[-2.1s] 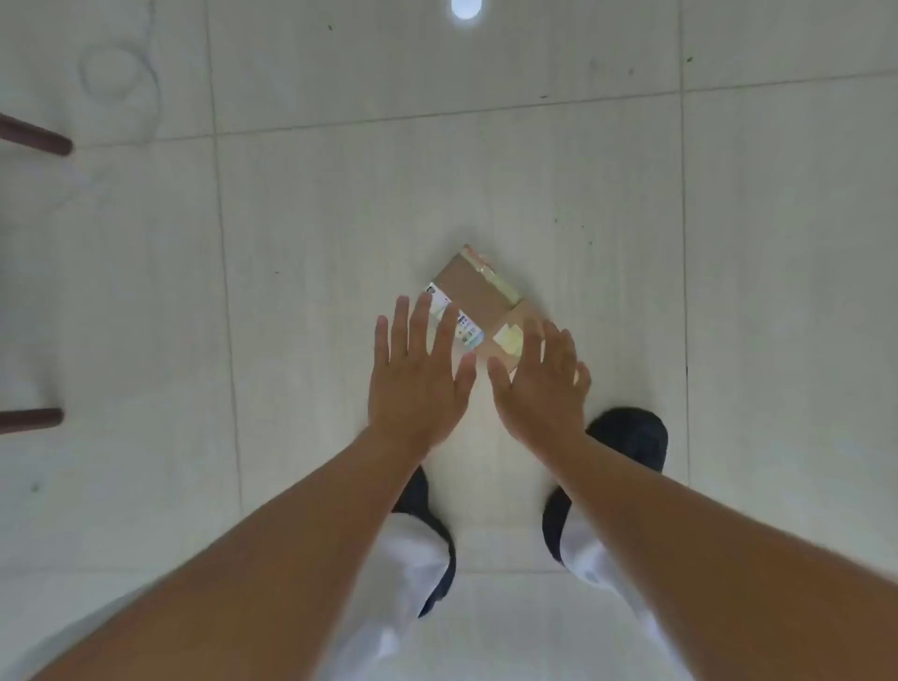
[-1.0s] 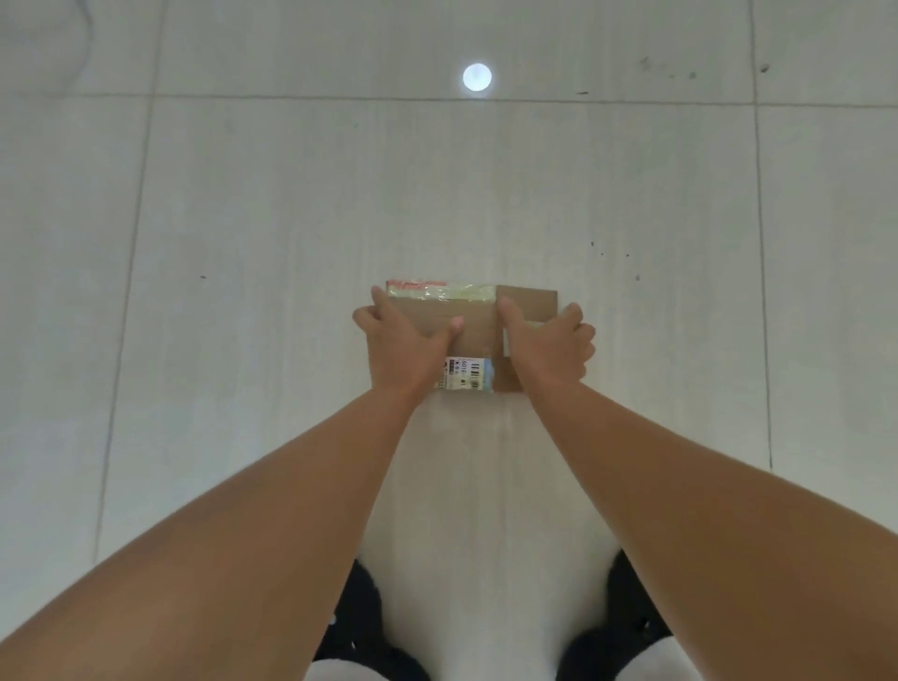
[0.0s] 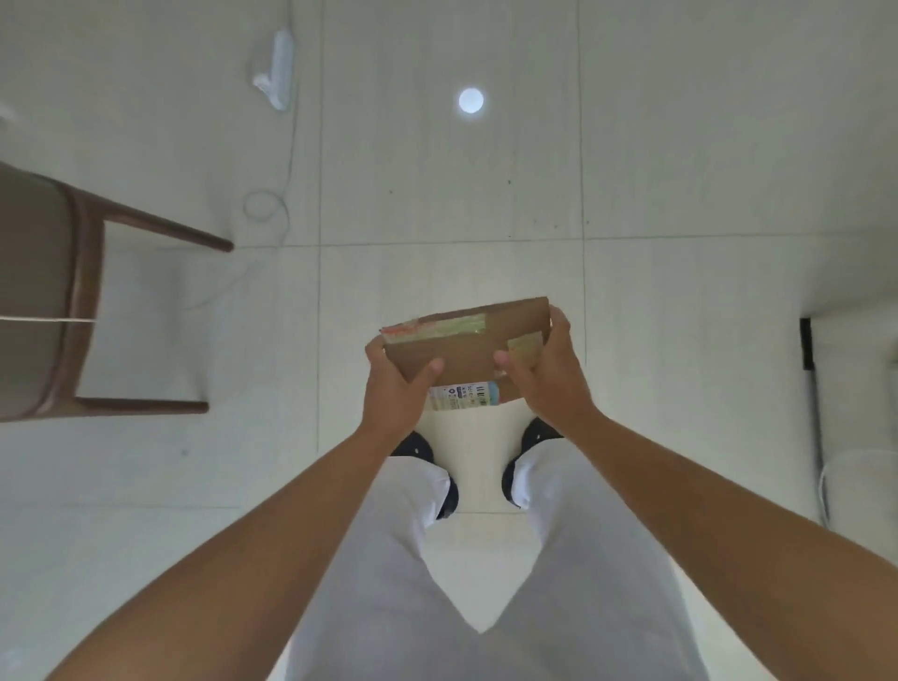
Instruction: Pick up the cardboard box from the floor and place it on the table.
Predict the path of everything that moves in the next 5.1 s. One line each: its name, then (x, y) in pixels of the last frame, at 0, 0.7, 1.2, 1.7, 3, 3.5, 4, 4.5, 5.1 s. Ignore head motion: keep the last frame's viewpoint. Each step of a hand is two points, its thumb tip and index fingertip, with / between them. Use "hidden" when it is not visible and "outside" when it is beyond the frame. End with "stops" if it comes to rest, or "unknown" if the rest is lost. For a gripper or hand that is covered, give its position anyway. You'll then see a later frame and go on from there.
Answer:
small brown cardboard box: (466, 354) (563, 372) (708, 290) outside outside outside outside outside outside
left hand: (438, 361)/(396, 334) (489, 401)/(403, 305) (597, 306)/(533, 243) outside outside outside outside outside outside
right hand: (500, 355)/(541, 310) (595, 451)/(717, 272) (781, 314)/(842, 154) outside outside outside outside outside outside

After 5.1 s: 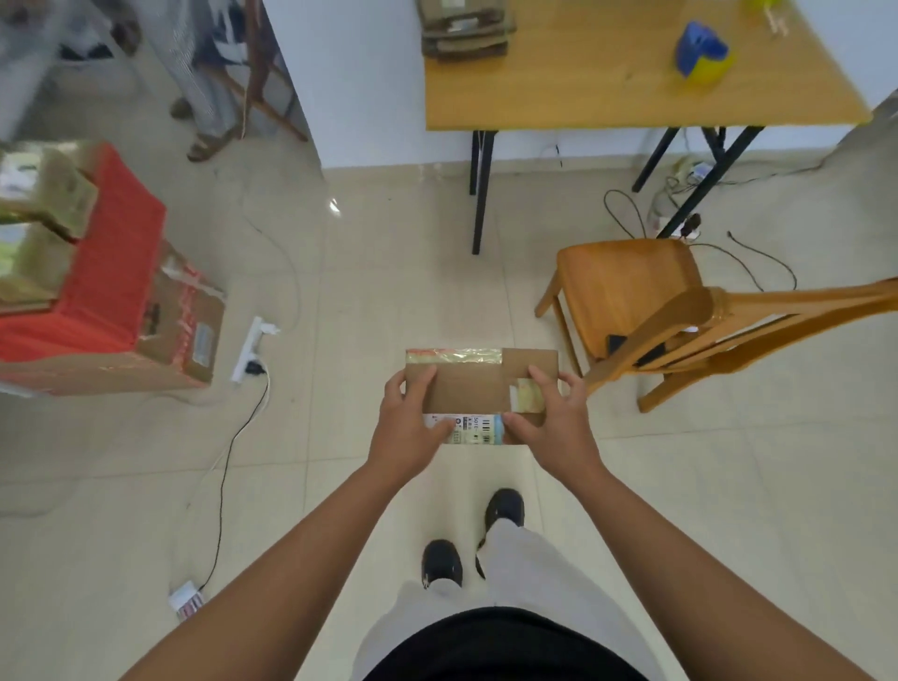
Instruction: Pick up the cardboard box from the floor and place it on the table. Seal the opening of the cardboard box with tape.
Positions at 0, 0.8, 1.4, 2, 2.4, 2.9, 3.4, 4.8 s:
small brown cardboard box: (481, 396) (525, 143) (534, 45) (604, 37) (632, 33) (603, 29) (592, 31) (622, 21)
left hand: (449, 419)/(432, 367) (500, 155)/(492, 120) (513, 49)/(513, 20) (587, 41)/(581, 18) (621, 34)/(602, 14) (598, 35)/(584, 20) (588, 32)/(573, 21) (618, 31)/outside
right hand: (505, 413)/(533, 365) (541, 155)/(563, 129) (544, 59)/(571, 46) (615, 49)/(634, 37) (643, 43)/(656, 30) (612, 35)/(621, 20) (601, 33)/(609, 23) (624, 37)/outside

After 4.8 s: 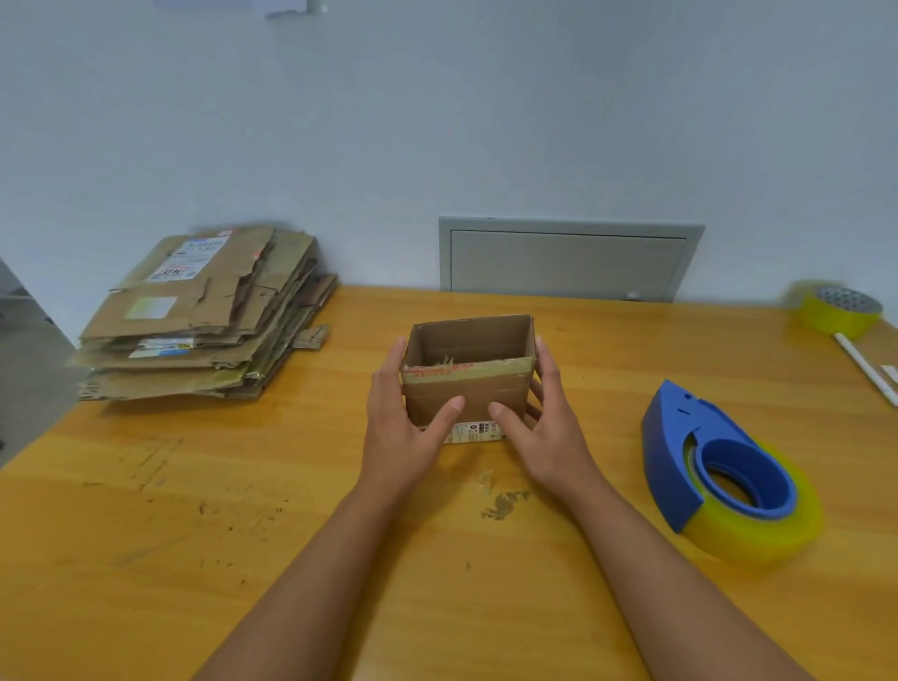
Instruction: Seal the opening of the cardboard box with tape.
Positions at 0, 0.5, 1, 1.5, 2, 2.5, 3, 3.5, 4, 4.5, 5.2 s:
small brown cardboard box: (470, 379) (476, 378) (474, 378) (471, 380) (472, 382) (470, 382) (472, 383) (473, 383) (472, 392) (478, 394) (483, 393)
left hand: (461, 402)/(405, 335) (461, 404)/(416, 340) (438, 383)/(414, 338) (427, 379)/(402, 331) (443, 384)/(412, 333) (439, 384)/(438, 351) (439, 382)/(441, 370) (452, 380)/(438, 320) (453, 383)/(449, 351) (456, 379)/(464, 359) (478, 409)/(474, 362)
right hand: (492, 403)/(541, 336) (505, 395)/(528, 344) (516, 388)/(527, 345) (504, 391)/(533, 330) (503, 389)/(527, 330) (505, 391)/(501, 342) (506, 391)/(500, 361) (498, 395)/(491, 373) (492, 399)/(501, 352) (495, 400)/(499, 363) (494, 398)/(502, 348)

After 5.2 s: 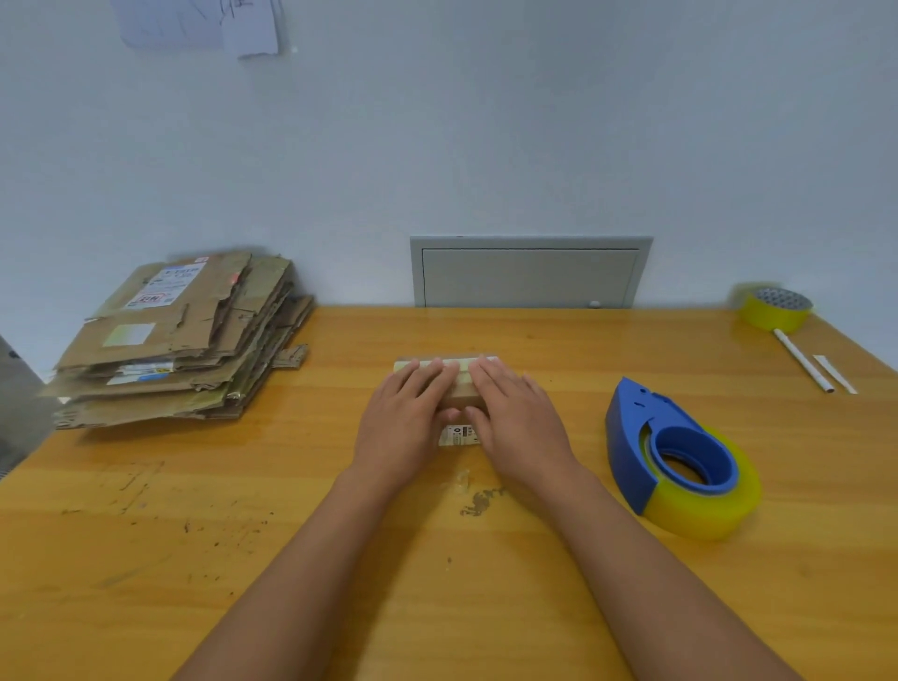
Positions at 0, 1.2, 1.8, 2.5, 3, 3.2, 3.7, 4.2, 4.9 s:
small brown cardboard box: (456, 397) (480, 396) (478, 403) stops
blue tape dispenser with yellowish tape roll: (679, 458) (560, 346) (489, 314) (486, 317) (480, 323) (474, 322) (491, 323) (497, 325) (485, 328)
left hand: (453, 414)/(448, 370) (471, 400)/(467, 361) (468, 402)/(453, 363) (415, 300)/(440, 326) (419, 328)/(424, 333) (409, 334)/(414, 340) (410, 338)/(414, 343) (408, 342)/(412, 347) (418, 371)/(420, 381)
right hand: (467, 402)/(472, 356) (565, 373)/(563, 323) (502, 310)/(513, 265) (509, 297)/(502, 263) (509, 295)/(501, 271) (493, 293)/(489, 269) (508, 288)/(504, 268) (514, 291)/(510, 269) (493, 291)/(486, 269)

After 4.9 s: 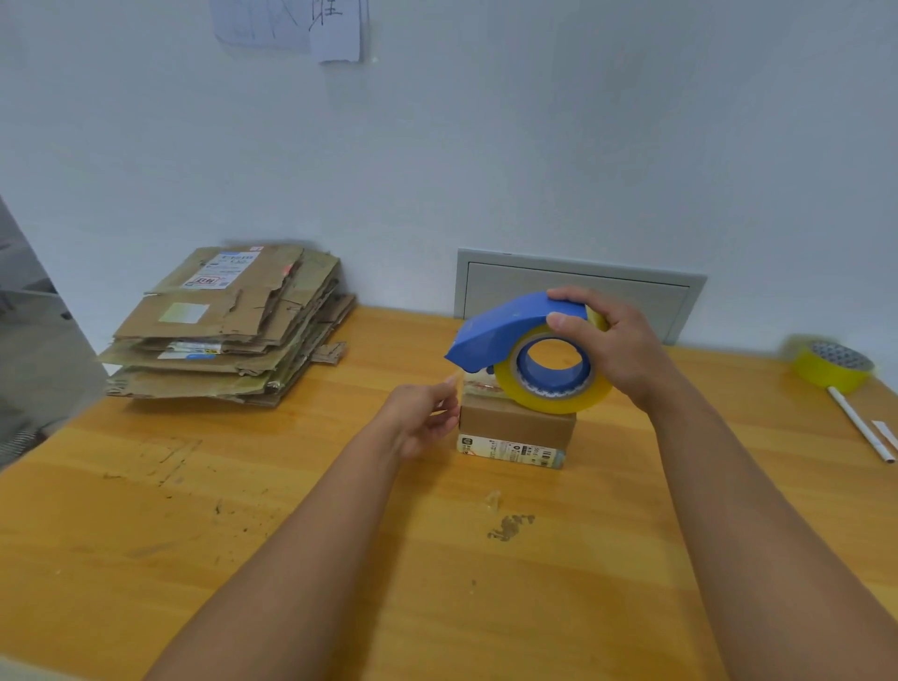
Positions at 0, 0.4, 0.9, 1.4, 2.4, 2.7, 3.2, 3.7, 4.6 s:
small brown cardboard box: (514, 424) (514, 425) (516, 424) (524, 424) (500, 415) (505, 413) (504, 409) (504, 405) (501, 396)
blue tape dispenser with yellowish tape roll: (539, 351) (537, 352) (538, 351) (537, 348) (547, 349) (559, 353) (593, 381) (585, 384) (623, 433)
left hand: (458, 384)/(459, 394) (465, 378)/(455, 400) (479, 410)/(462, 364) (508, 406)/(481, 350) (486, 409)/(469, 355) (483, 403)/(469, 358) (496, 416)/(478, 354) (533, 430)/(505, 354) (538, 421)/(529, 369)
right hand: (551, 315)/(545, 292) (553, 316)/(550, 293) (551, 313)/(551, 294) (554, 308)/(545, 291) (569, 312)/(555, 292) (569, 313)/(560, 297) (622, 349)/(607, 330) (608, 352)/(603, 332) (651, 417)/(651, 369)

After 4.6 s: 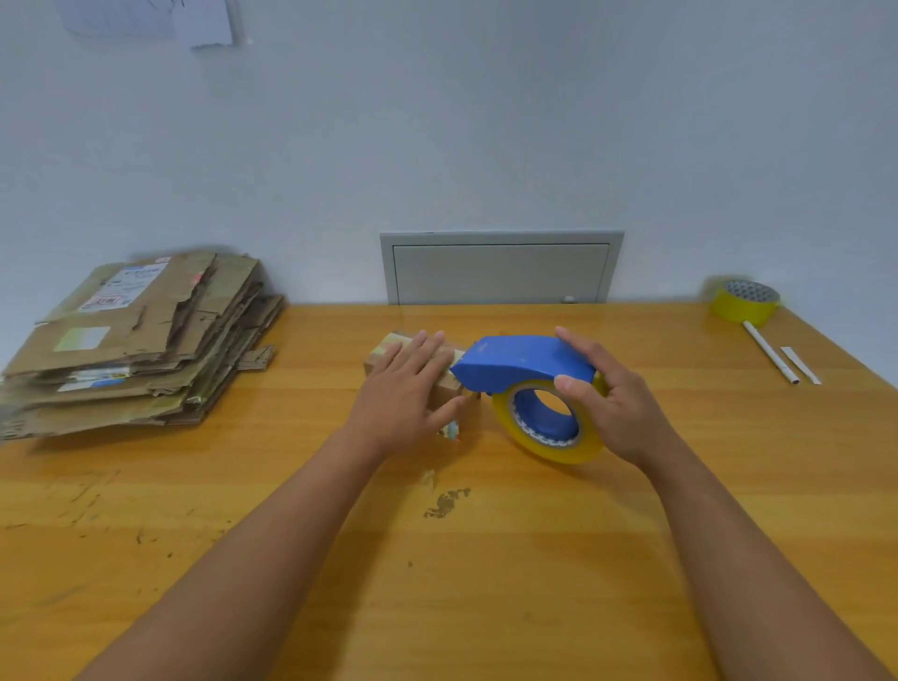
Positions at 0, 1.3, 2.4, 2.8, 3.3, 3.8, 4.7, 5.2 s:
small brown cardboard box: (417, 376) (426, 371) (421, 362) (428, 362) (431, 366) (430, 366) (418, 377) (418, 377)
blue tape dispenser with yellowish tape roll: (533, 395) (556, 438) (519, 377) (522, 377) (522, 377) (522, 378) (502, 352) (491, 360)
left hand: (463, 395)/(452, 345) (474, 371)/(474, 356) (449, 383)/(441, 338) (443, 368)/(444, 340) (434, 386)/(429, 341) (430, 392)/(428, 346) (395, 296)/(431, 347) (404, 337)/(410, 340)
right hand: (557, 375)/(552, 329) (531, 394)/(532, 376) (517, 368)/(545, 334) (521, 371)/(549, 338) (524, 374)/(549, 340) (526, 373)/(554, 338) (549, 324)/(536, 295) (529, 336)/(517, 300)

